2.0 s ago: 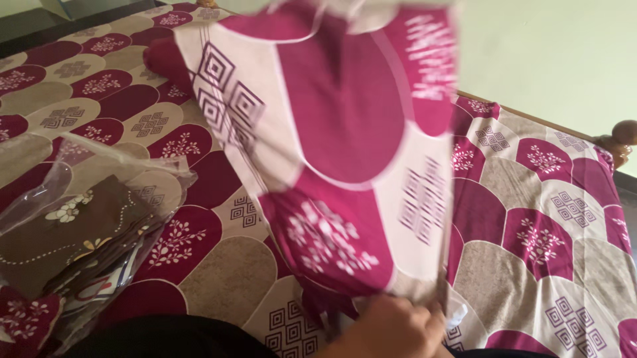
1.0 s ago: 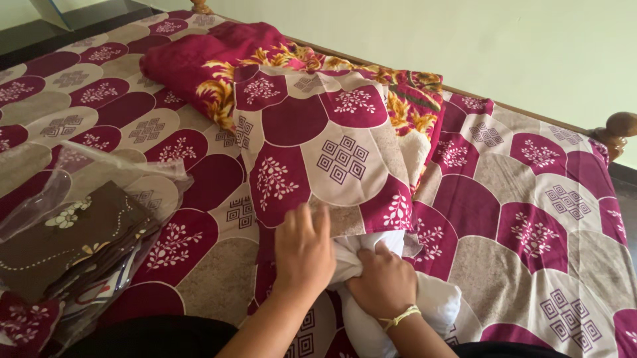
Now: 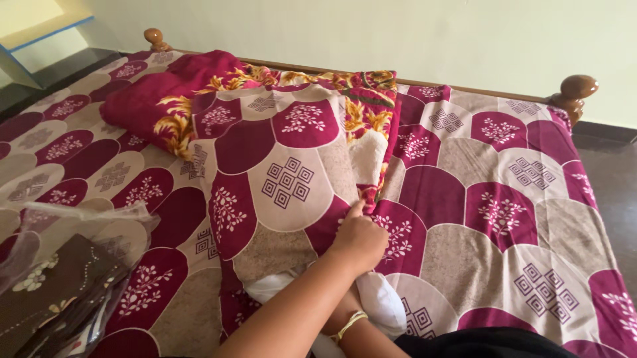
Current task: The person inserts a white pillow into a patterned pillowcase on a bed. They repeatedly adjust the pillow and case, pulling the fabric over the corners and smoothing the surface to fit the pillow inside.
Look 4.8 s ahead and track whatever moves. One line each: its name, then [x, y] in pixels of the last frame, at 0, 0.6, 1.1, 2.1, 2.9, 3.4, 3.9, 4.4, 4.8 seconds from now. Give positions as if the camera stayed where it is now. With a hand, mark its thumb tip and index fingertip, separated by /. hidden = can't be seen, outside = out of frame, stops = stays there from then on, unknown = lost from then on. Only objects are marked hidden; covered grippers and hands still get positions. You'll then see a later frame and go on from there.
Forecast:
maroon and beige patterned pillowcase: [279, 179] [302, 190] [297, 184] [278, 180] [324, 182] [291, 183] [275, 190] [285, 192] [292, 185]
white pillow: [343, 293] [321, 299] [347, 306] [304, 298] [369, 300] [327, 286] [315, 306] [315, 309] [312, 302]
left hand: [378, 239]/[371, 248] [392, 278]/[385, 278] [295, 279]/[304, 269] [228, 261]/[210, 222] [295, 299]/[301, 264] [239, 280]/[231, 233] [263, 268]/[234, 225] [313, 243]/[326, 211] [382, 242]/[377, 223]
right hand: [298, 293]/[307, 282] [300, 294]/[310, 281] [300, 290]/[309, 274] [290, 290]/[307, 261] [372, 247]/[377, 241] [327, 268]/[347, 250] [285, 307]/[295, 285] [276, 304]/[281, 274] [285, 301]/[298, 271]

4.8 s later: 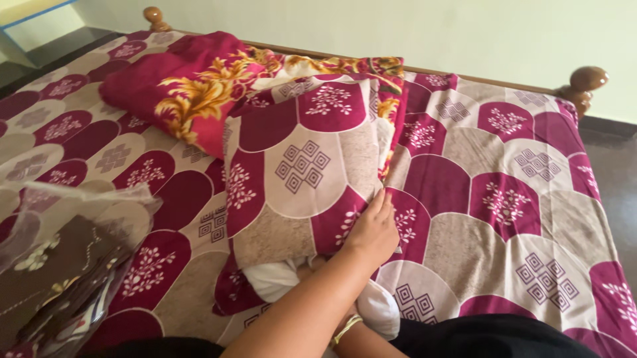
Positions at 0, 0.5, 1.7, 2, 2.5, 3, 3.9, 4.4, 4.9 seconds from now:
maroon and beige patterned pillowcase: [304, 171] [312, 179] [314, 180] [308, 180] [298, 157] [301, 148] [332, 159] [309, 184] [310, 184]
white pillow: [323, 288] [317, 290] [320, 295] [310, 290] [313, 265] [322, 256] [380, 249] [322, 300] [324, 303]
left hand: [394, 231]/[388, 211] [402, 263]/[398, 263] [240, 278]/[210, 236] [237, 258]/[222, 245] [224, 245]/[221, 240] [221, 230]/[226, 211] [314, 271]/[317, 270] [243, 276]/[216, 248] [217, 269]/[210, 245]
right hand: [297, 286]/[309, 258] [299, 284]/[318, 256] [302, 288]/[312, 265] [299, 292]/[309, 270] [317, 262]/[320, 247] [337, 248]/[338, 237] [412, 213]/[402, 206] [304, 290]/[334, 273] [367, 279]/[394, 268]

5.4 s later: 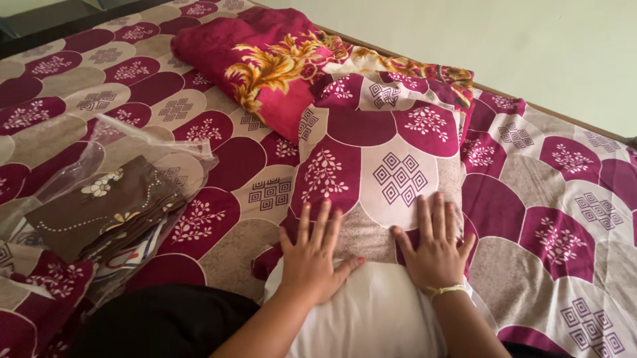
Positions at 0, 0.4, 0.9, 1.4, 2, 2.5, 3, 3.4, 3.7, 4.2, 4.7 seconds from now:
maroon and beige patterned pillowcase: [380, 171] [373, 180] [375, 175] [374, 176] [372, 176] [369, 177] [368, 174] [370, 167] [375, 135] [326, 179] [324, 168]
white pillow: [368, 296] [363, 298] [356, 299] [352, 300] [354, 304] [355, 304] [360, 300] [374, 299] [422, 294] [452, 257] [448, 256]
left hand: [365, 252]/[340, 197] [314, 220]/[284, 225] [324, 231]/[294, 243] [328, 233]/[286, 245] [324, 233]/[276, 236] [322, 233]/[280, 231] [332, 238]/[316, 235] [345, 241]/[330, 220] [365, 257]/[362, 248] [338, 240]/[306, 251] [320, 227]/[325, 228]
right hand: [394, 227]/[422, 194] [434, 218]/[448, 236] [384, 229]/[407, 197] [402, 223]/[437, 199] [366, 240]/[383, 202] [403, 225]/[462, 216] [400, 251]/[421, 234] [416, 240]/[426, 223] [461, 203]/[506, 166] [367, 253]/[382, 209] [383, 257]/[368, 216]

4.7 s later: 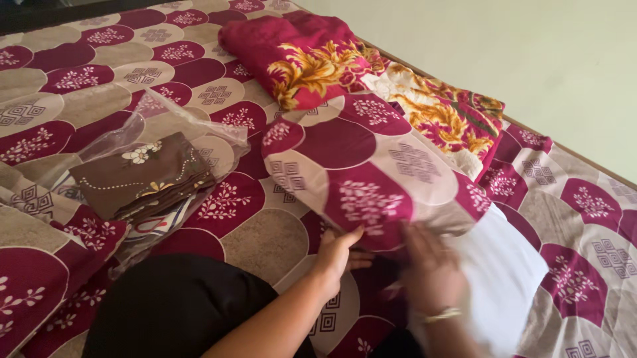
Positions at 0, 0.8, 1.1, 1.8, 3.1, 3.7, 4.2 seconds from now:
maroon and beige patterned pillowcase: [370, 171] [474, 224] [468, 216] [408, 231] [408, 251] stops
white pillow: [483, 273] hidden hidden hidden [620, 322] [621, 325] [602, 320]
left hand: [358, 226]/[360, 229] [306, 186]/[308, 188] [296, 141]/[299, 129] [237, 192]/[186, 135] [402, 262]/[398, 217] [399, 273]/[391, 219] [393, 270]/[383, 220]
right hand: [415, 265]/[407, 223] [545, 276]/[554, 260] [536, 270]/[545, 256] [559, 259]/[564, 250] [462, 233]/[484, 218] [589, 303]/[633, 327] [629, 307]/[619, 314]

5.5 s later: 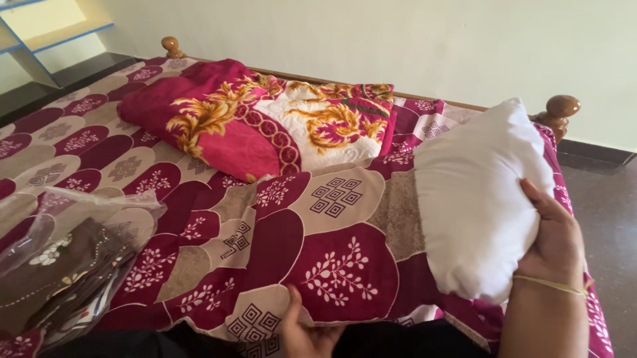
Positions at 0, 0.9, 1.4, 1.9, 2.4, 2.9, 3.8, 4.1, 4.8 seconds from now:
maroon and beige patterned pillowcase: [309, 249] [274, 152] [269, 150] [265, 138] [259, 157] [263, 153] [267, 168] [267, 168] [275, 172]
white pillow: [478, 204] [335, 240] [335, 241] [314, 236] [284, 274] [284, 269] [298, 288] [302, 291] [297, 287]
left hand: [295, 288]/[316, 292] [227, 203]/[199, 205] [282, 250]/[271, 250] [232, 224]/[235, 227] [213, 246]/[202, 237] [242, 218]/[229, 208] [234, 247]/[232, 241] [222, 263]/[221, 262] [380, 336]/[386, 316]
right hand: [529, 184]/[506, 173] [378, 254]/[381, 262] [392, 218]/[428, 198] [402, 233]/[405, 234] [346, 231]/[354, 209] [326, 235]/[339, 205] [345, 224]/[365, 218] [355, 221]/[369, 208] [368, 213]/[367, 204]

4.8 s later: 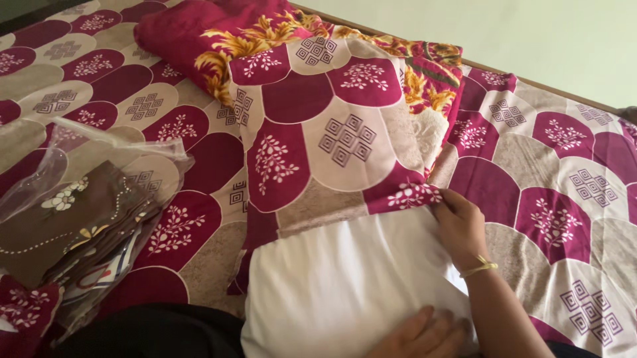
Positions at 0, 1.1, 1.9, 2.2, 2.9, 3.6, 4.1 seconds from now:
maroon and beige patterned pillowcase: [326, 139] [322, 132] [318, 131] [318, 130] [286, 157] [326, 151] [326, 152]
white pillow: [348, 278] [336, 278] [306, 270] [291, 274] [247, 284] [318, 292] [350, 308]
left hand: [450, 351]/[460, 331] [441, 331]/[446, 302] [387, 267]/[397, 227] [362, 244]/[375, 220] [323, 228]/[322, 218] [420, 318]/[431, 282] [324, 233]/[334, 206]
right hand: [436, 203]/[433, 192] [426, 204]/[417, 194] [413, 200]/[399, 189] [391, 217]/[384, 204] [315, 286]/[312, 284] [426, 217]/[424, 209] [425, 235]/[431, 210]

